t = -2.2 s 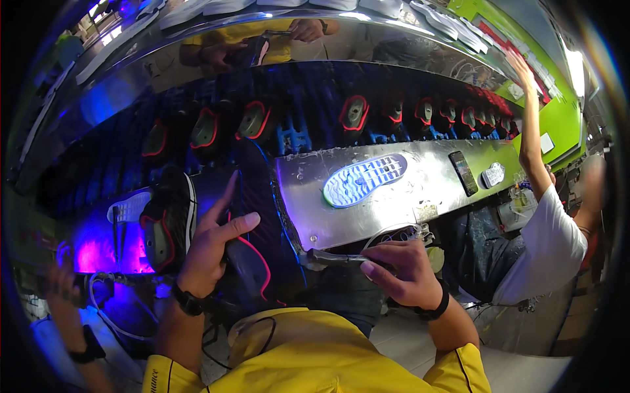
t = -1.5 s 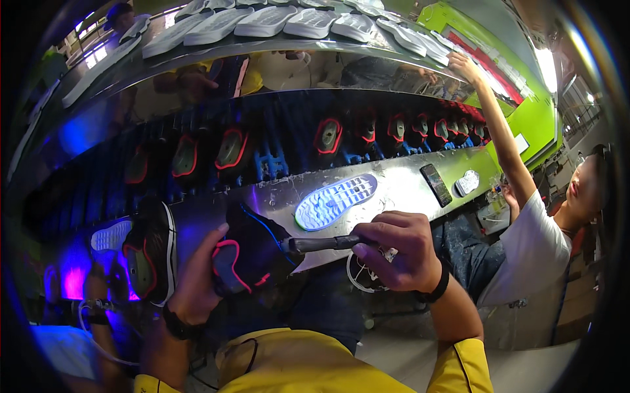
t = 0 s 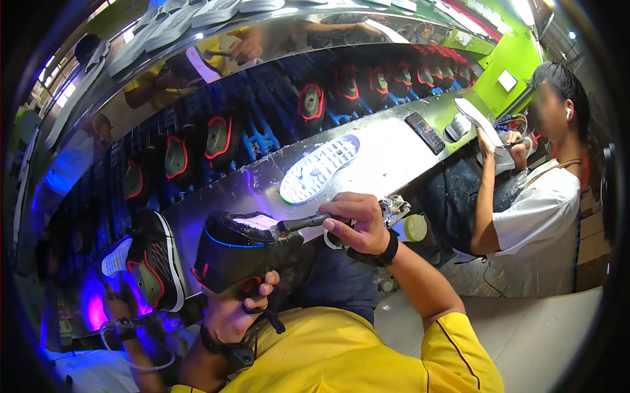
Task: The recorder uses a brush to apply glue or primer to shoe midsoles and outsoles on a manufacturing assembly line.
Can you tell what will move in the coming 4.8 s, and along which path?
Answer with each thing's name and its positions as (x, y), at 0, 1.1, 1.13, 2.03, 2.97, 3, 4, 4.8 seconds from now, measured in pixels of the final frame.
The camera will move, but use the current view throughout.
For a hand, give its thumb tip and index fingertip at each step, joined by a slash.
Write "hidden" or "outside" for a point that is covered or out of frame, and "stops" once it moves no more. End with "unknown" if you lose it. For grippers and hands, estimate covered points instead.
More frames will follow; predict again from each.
black glue brush: (305, 223) (367, 189) (366, 187) (350, 207) (303, 231) (300, 233) (234, 242) (229, 280)
black shoe upper with red collar: (241, 253) (262, 117) (261, 117) (180, 147) stops
black shoe upper with red collar: (219, 138) (219, 138) (219, 138) (163, 170) (147, 223) (152, 224) (188, 293) (189, 297)
left hand: (240, 266)/(265, 268) (286, 105)/(275, 100) (287, 104)/(277, 100) (179, 149)/(166, 136) (195, 226)/(139, 192) (196, 228)/(141, 192) (220, 311)/(182, 298) (222, 316)/(181, 303)
right hand: (327, 224)/(323, 213) (377, 197)/(371, 205) (377, 199)/(372, 207) (361, 226)/(357, 231) (318, 244)/(313, 251) (315, 244)/(309, 250) (247, 251)/(253, 251) (242, 285)/(243, 285)

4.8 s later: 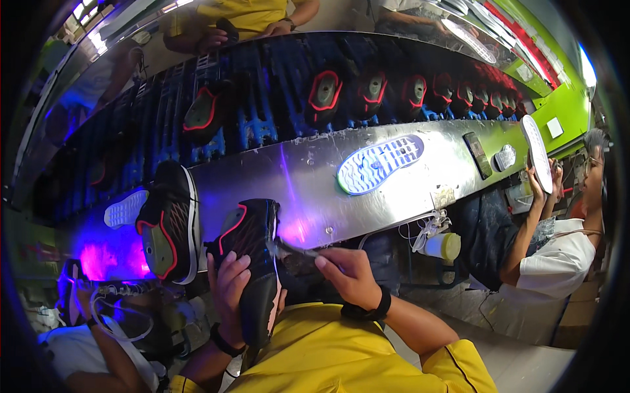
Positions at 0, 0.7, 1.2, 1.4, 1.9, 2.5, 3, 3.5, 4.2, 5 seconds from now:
black glue brush: (300, 253) (312, 285) (362, 281) (375, 254) (312, 187) (299, 207) (327, 200) (344, 238) (353, 279) (371, 255)
black shoe upper with red collar: (254, 265) (254, 262) (282, 241) (292, 225) (259, 178) (247, 161) (258, 223) (276, 256) (258, 244) (271, 239)
left hand: (282, 293)/(247, 271) (287, 284)/(255, 252) (311, 261)/(284, 211) (311, 246)/(292, 186) (275, 210)/(263, 159) (251, 209)/(231, 134) (262, 245)/(230, 179) (279, 291)/(252, 206) (244, 249)/(229, 185) (244, 220)/(240, 183)
right hand: (318, 261)/(314, 261) (333, 296)/(330, 287) (385, 298)/(384, 284) (402, 272)/(404, 257) (339, 202)/(334, 188) (312, 218)/(312, 213) (350, 219)/(344, 217) (364, 253)/(363, 241) (383, 290)/(378, 275) (413, 266)/(408, 254)

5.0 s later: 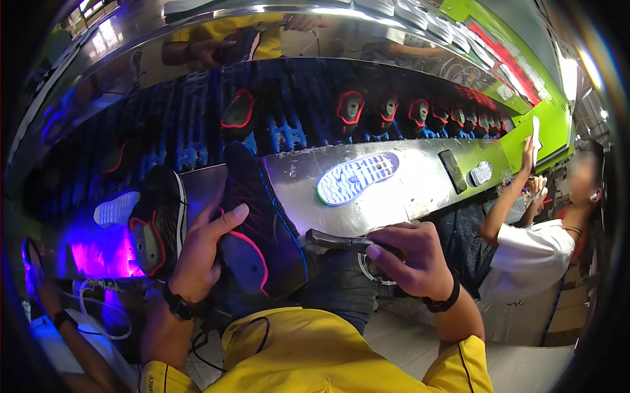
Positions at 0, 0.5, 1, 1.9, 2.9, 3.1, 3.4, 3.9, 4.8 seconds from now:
black glue brush: (338, 242) (347, 238) (354, 220) (338, 227) (396, 210) (389, 214) (390, 208) (364, 207) (335, 236)
black shoe upper with red collar: (261, 226) (264, 230) (272, 238) (263, 248) (317, 131) (305, 114) (319, 108) stops
black laced shoe upper with red collar: (157, 224) (157, 224) (157, 224) (157, 224) (157, 224) (157, 224) (157, 224) (158, 236) (260, 224)
left hand: (241, 206)/(240, 181) (233, 201)/(247, 196) (239, 229)/(270, 228) (245, 252)/(281, 263) (326, 122)/(312, 92) (323, 105)/(314, 87) (326, 133)/(315, 106) (165, 225)/(137, 195) (245, 249)/(245, 206)
right hand: (371, 252)/(369, 243) (387, 246)/(386, 234) (394, 225)/(393, 207) (362, 232)/(358, 219) (402, 223)/(396, 225) (400, 223)/(393, 227) (399, 222)/(389, 226) (377, 221)/(367, 226) (318, 269)/(317, 259)

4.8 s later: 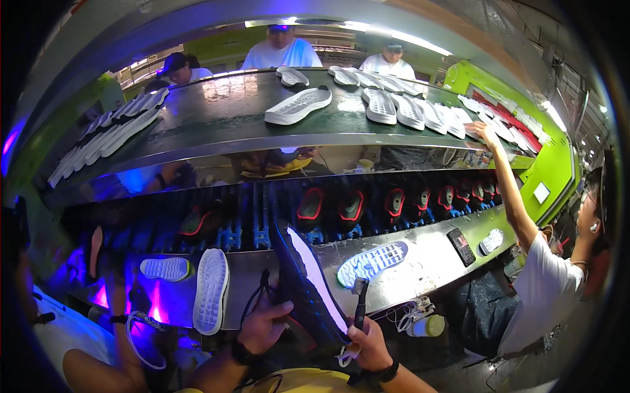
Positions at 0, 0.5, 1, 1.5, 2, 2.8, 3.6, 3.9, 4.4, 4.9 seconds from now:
black glue brush: (360, 305) (355, 315) (360, 321) (351, 326) (341, 322) (327, 331) (315, 336) (309, 326) (309, 318) (310, 304)
black laced shoe upper with red collar: (307, 287) (306, 290) (294, 296) (293, 291) (287, 285) (274, 289) (262, 289) (260, 285) (245, 284) (224, 301)
left hand: (292, 306)/(294, 278) (295, 317)/(294, 280) (255, 270)/(268, 264) (273, 265)/(278, 251) (276, 258)/(277, 247) (250, 248)/(264, 253) (240, 258)/(258, 252) (230, 248)/(260, 247) (246, 297)/(238, 252) (254, 328)/(230, 281)
right hand: (345, 328)/(345, 323) (329, 351)/(341, 324) (322, 349)/(345, 326) (313, 343)/(342, 327) (302, 339)/(332, 327) (295, 340)/(319, 323) (284, 341)/(305, 324) (280, 335)/(301, 322) (278, 337)/(299, 314) (313, 319)/(319, 312)

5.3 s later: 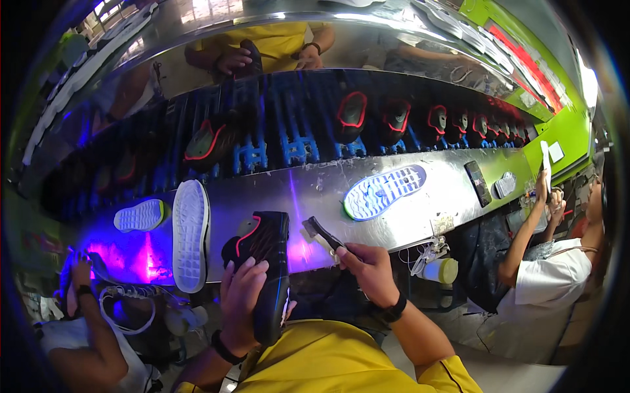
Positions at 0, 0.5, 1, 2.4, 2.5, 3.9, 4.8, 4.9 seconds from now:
black glue brush: (327, 239) (305, 239) (306, 282) (320, 212) (309, 200) (346, 212) (353, 245) (356, 250)
black laced shoe upper with red collar: (264, 273) (261, 274) (259, 275) (273, 202) (264, 190) (293, 259) stops
left hand: (292, 303)/(265, 275) (285, 304)/(261, 286) (283, 302)/(259, 278) (289, 238)/(277, 177) (282, 231)/(269, 172) (298, 311)/(270, 223) (296, 310)/(264, 223) (294, 306)/(261, 220)
right hand: (340, 250)/(339, 254) (320, 250)/(320, 248) (324, 292)/(320, 291) (346, 227)/(341, 212) (328, 214)/(326, 198) (369, 229)/(365, 223) (378, 258)/(373, 244) (379, 263)/(374, 249)

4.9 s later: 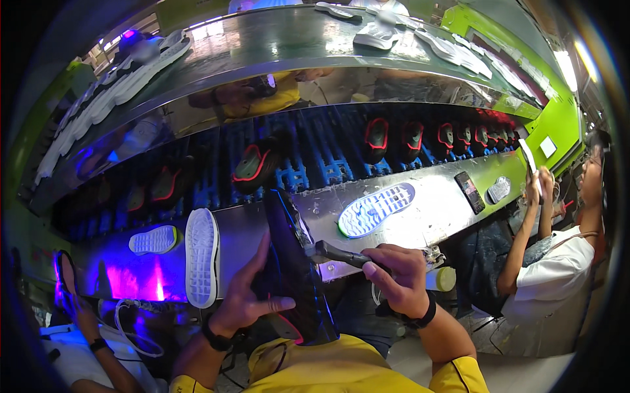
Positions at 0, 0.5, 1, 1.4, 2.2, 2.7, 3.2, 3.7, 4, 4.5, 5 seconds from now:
black glue brush: (345, 256) (345, 279) (349, 268) (359, 285) (378, 264) (386, 248) (378, 240) (376, 245) (394, 238) (389, 243) (396, 250)
black laced shoe upper with red collar: (295, 270) (295, 269) (299, 269) (295, 264) (306, 267) (303, 264) (296, 264) (302, 265) (311, 264) (310, 263) (312, 268)
left hand: (294, 306)/(267, 235) (290, 290)/(268, 223) (295, 283)/(274, 224) (285, 258)/(268, 216) (281, 239)/(292, 237) (285, 262)/(306, 269) (283, 270)/(314, 281) (296, 271)/(323, 281) (295, 271)/(326, 282) (297, 271)/(327, 278) (297, 273)/(329, 284)
right hand: (364, 267)/(361, 256) (368, 286)/(366, 274) (372, 278)/(370, 266) (386, 291)/(382, 280) (415, 265)/(412, 251) (417, 250)/(414, 229) (406, 243)/(401, 223) (395, 251)/(392, 238) (416, 245)/(412, 226) (409, 247)/(409, 233) (414, 257)/(414, 243)

